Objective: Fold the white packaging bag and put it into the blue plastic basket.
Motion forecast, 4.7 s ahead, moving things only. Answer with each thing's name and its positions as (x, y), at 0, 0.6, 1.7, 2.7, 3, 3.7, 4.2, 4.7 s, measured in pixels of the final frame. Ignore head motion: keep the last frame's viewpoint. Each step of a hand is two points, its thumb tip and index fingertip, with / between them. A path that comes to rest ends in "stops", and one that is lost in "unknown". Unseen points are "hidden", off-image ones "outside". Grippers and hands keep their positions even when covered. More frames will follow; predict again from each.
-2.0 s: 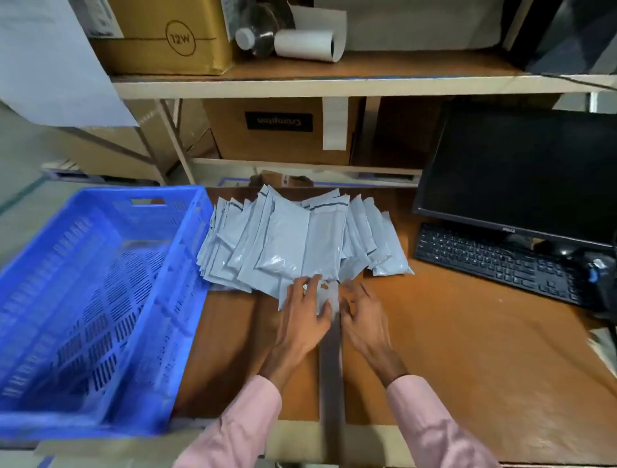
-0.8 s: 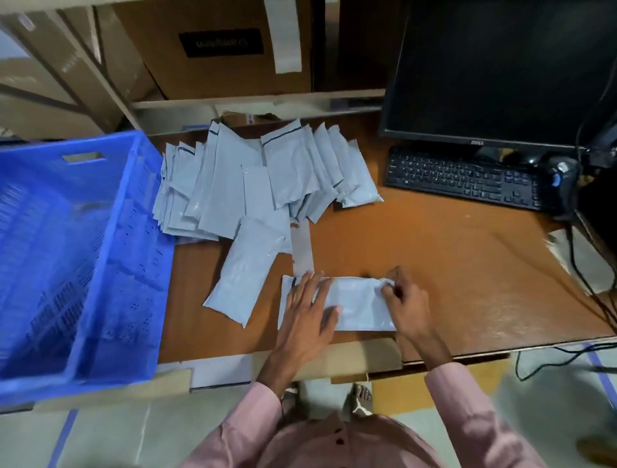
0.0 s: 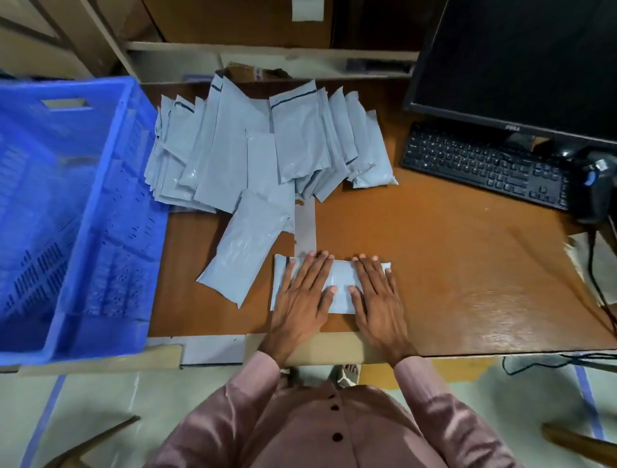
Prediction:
left hand: (329, 286)/(326, 256) (330, 282)/(327, 254) (316, 282)/(313, 253) (316, 285)/(314, 255) (317, 283)/(314, 254) (311, 288)/(314, 246) (309, 310)/(316, 288) (319, 279)/(317, 251)
right hand: (355, 286)/(359, 259) (354, 283)/(357, 255) (337, 282)/(339, 253) (355, 274)/(354, 254) (348, 276)/(351, 251) (352, 285)/(352, 269) (354, 319)/(352, 283) (358, 279)/(358, 258)

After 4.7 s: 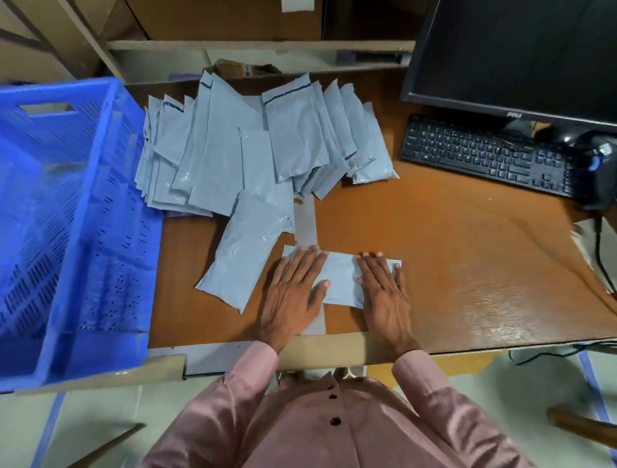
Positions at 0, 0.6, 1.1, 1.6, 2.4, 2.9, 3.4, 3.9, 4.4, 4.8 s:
left hand: (323, 280)/(319, 251) (324, 279)/(319, 248) (316, 279)/(314, 252) (316, 277)/(313, 247) (313, 273)/(310, 243) (313, 272)/(310, 243) (328, 272)/(326, 243) (329, 271)/(326, 242) (329, 270)/(329, 242) (341, 272)/(340, 243)
right hand: (363, 278)/(362, 256) (354, 277)/(358, 249) (344, 282)/(349, 253) (340, 281)/(345, 251) (335, 277)/(338, 248) (334, 276)/(336, 247) (356, 277)/(360, 247) (356, 276)/(358, 246) (363, 271)/(361, 245) (367, 272)/(367, 246)

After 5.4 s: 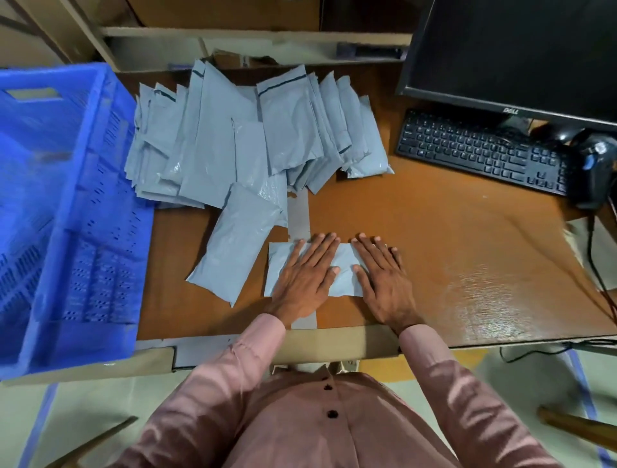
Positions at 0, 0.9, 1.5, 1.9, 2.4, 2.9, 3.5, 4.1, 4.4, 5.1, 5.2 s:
white packaging bag with black stripe: (326, 269) (322, 267) (324, 275) (318, 285) (318, 277) (321, 279) (335, 283) (331, 287) (331, 282) (334, 292) (336, 295)
left hand: (334, 265)/(335, 238) (310, 265)/(307, 236) (302, 264)/(313, 247) (304, 303)/(308, 279) (313, 278)/(310, 248) (312, 280)/(305, 248) (312, 299)/(313, 282) (322, 284)/(315, 252) (322, 282)/(315, 250) (324, 284)/(321, 257) (324, 286)/(321, 264)
right hand: (359, 265)/(359, 240) (339, 265)/(343, 236) (355, 268)/(344, 248) (347, 295)/(351, 276) (339, 277)/(342, 248) (337, 277)/(348, 247) (362, 302)/(355, 282) (346, 291)/(355, 256) (348, 288)/(355, 255) (343, 289)/(352, 252) (347, 291)/(348, 250)

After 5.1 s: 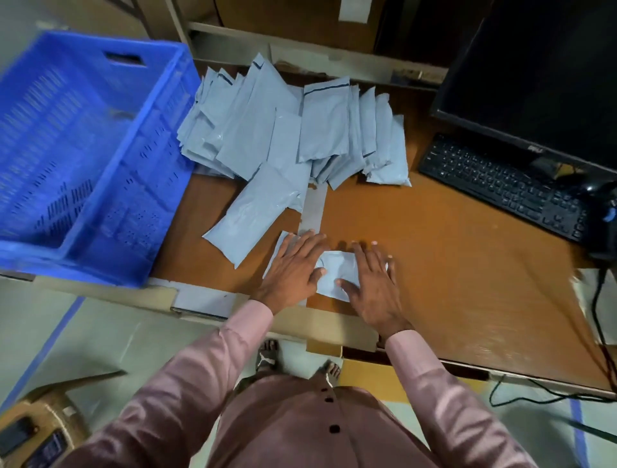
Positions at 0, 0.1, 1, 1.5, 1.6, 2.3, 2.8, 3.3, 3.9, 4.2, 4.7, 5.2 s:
white packaging bag with black stripe: (328, 272) (328, 272) (198, 154) (99, 126) (104, 128) (111, 116) (112, 117) (89, 112) (79, 130) stops
white packaging bag: (251, 213) (251, 213) (251, 213) (251, 213) (251, 213) hidden hidden hidden (246, 226) (273, 209) (289, 248) (311, 264)
left hand: (322, 268)/(325, 245) (321, 270)/(323, 250) (160, 141)/(158, 119) (26, 92)/(24, 89) (37, 99)/(36, 96) (54, 122)/(54, 108) (54, 115)/(50, 92) (55, 103)/(58, 86) (185, 162)/(193, 143) (250, 239)/(242, 211) (250, 268)/(265, 232) (268, 246)/(279, 228)
right hand: (338, 276)/(355, 246) (341, 280)/(351, 243) (217, 111)/(202, 108) (83, 65)/(68, 62) (84, 74)/(64, 56) (105, 112)/(95, 94) (107, 117)/(95, 98) (80, 89)/(76, 78) (223, 177)/(221, 162) (278, 232)/(273, 216) (297, 264)/(285, 231) (297, 261)/(303, 245)

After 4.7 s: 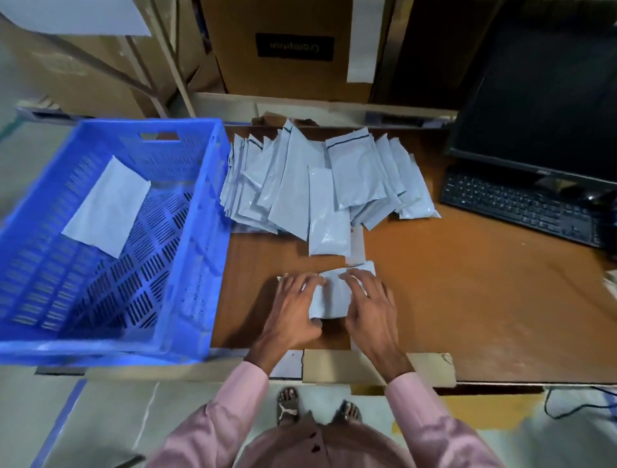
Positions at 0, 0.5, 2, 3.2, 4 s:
white packaging bag: (328, 291) (353, 304) (343, 321) (342, 320) (344, 307)
left hand: (315, 322)/(323, 283) (330, 297)/(333, 276) (335, 293)/(332, 273) (349, 290)/(345, 270) (336, 293)/(344, 273)
right hand: (361, 311)/(345, 279) (362, 307)/(361, 290) (353, 296)/(354, 273) (368, 292)/(365, 272) (364, 294)/(362, 278)

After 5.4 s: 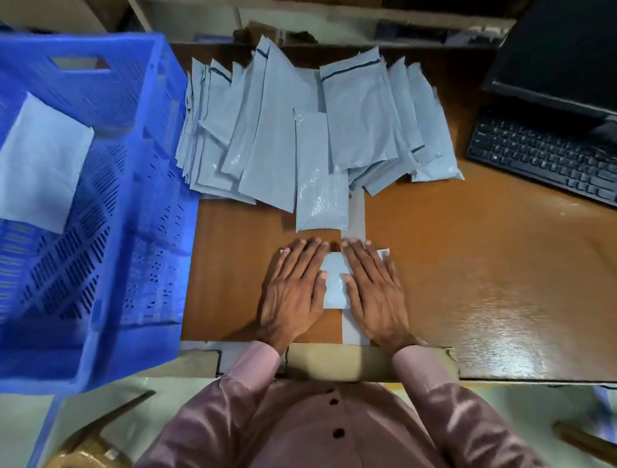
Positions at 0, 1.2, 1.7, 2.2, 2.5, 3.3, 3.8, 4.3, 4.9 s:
left hand: (319, 272)/(320, 244) (335, 274)/(334, 245) (335, 271)/(333, 242) (335, 271)/(334, 245) (330, 277)/(330, 246) (330, 278)/(329, 248) (316, 288)/(332, 244) (315, 319)/(325, 288) (331, 277)/(331, 248)
right hand: (350, 274)/(351, 244) (362, 276)/(360, 248) (359, 274)/(361, 244) (360, 275)/(357, 249) (360, 278)/(361, 247) (358, 280)/(359, 250) (355, 284)/(362, 250) (361, 314)/(366, 289) (359, 279)/(361, 251)

